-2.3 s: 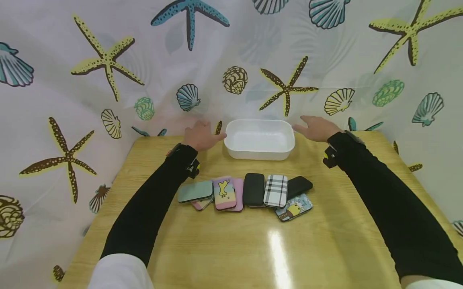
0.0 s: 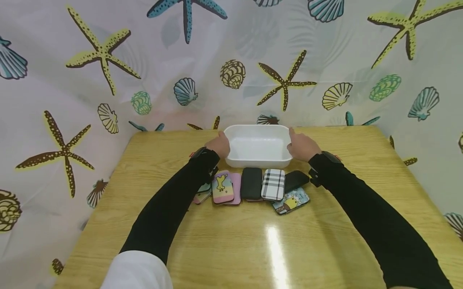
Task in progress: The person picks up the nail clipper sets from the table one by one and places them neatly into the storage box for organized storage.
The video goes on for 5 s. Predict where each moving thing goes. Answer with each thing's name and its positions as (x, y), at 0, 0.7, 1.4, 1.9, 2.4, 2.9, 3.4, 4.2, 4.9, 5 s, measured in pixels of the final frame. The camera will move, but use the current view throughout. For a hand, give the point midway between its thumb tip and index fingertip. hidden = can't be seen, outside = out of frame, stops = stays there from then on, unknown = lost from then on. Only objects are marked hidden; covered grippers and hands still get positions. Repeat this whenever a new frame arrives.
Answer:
white plaid nail clipper case: (273, 185) (273, 185) (273, 185) (270, 187) (271, 189) (275, 156) (272, 145) (275, 153) stops
right hand: (289, 137) (289, 138) (267, 180) (264, 185) (264, 188) (268, 157) (265, 147) (273, 154) stops

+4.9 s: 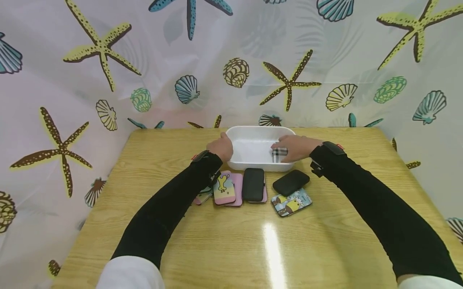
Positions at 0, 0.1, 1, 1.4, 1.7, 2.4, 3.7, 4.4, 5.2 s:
black nail clipper case: (291, 182) (291, 182) (285, 183) (284, 182) (283, 182) (281, 160) (257, 152) (259, 154) (261, 154)
right hand: (276, 154) (276, 151) (286, 183) (285, 188) (284, 186) (276, 163) (255, 153) (256, 156) (259, 157)

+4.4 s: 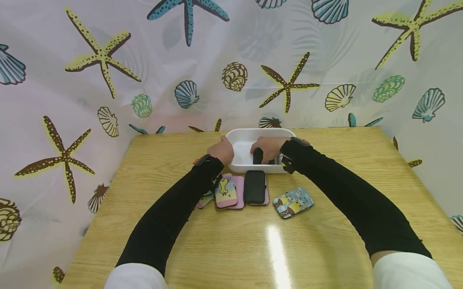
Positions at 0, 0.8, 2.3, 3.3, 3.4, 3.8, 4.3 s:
blue cartoon nail clipper case: (293, 203) (293, 203) (284, 204) (281, 194) (280, 190) (274, 167) (261, 145)
right hand: (257, 158) (259, 159) (284, 198) (280, 193) (278, 189) (269, 168) (258, 147)

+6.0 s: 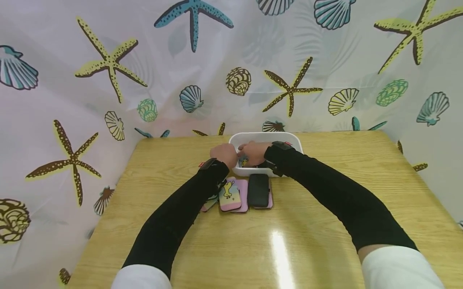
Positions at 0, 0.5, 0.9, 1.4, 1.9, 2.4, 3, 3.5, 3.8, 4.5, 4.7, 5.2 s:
mint green nail clipper case: hidden hidden hidden hidden hidden (211, 194) (211, 194) (211, 194) (211, 194) (210, 189) (210, 189) (210, 180)
left hand: (234, 156) (235, 156) (234, 155) (234, 155) (233, 155) (233, 155) (233, 155) (233, 155) (225, 166) (211, 196) (212, 197) (212, 180)
right hand: (241, 161) (242, 162) (243, 161) (250, 162) (270, 165) (297, 150) (297, 147) (297, 147) (297, 147) (297, 152) stops

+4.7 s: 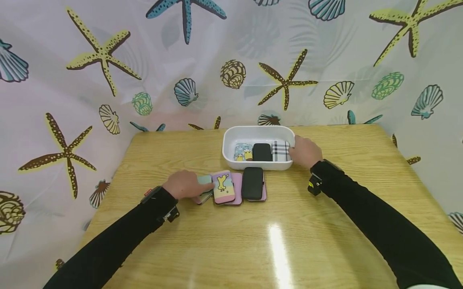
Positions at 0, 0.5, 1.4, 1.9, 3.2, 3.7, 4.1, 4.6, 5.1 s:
mint green nail clipper case: (203, 182) (204, 174) (256, 147) (273, 146) (285, 150) stops
left hand: (207, 191) (207, 174) (258, 145) (275, 144) (289, 153) (287, 151) (268, 154) (242, 175) (233, 187)

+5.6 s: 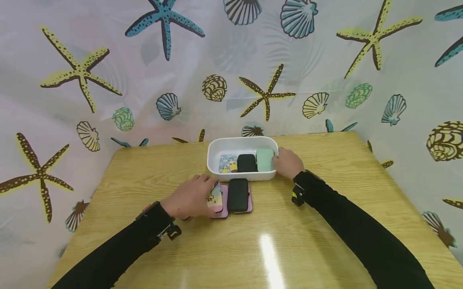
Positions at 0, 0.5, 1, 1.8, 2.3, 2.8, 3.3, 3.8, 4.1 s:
pink and yellow cartoon nail clipper case: (215, 197) (231, 167) (244, 153) (250, 161) stops
left hand: (223, 193) (236, 168) (247, 151) (252, 161) (253, 162) (254, 163) (254, 162) (255, 161) (251, 157)

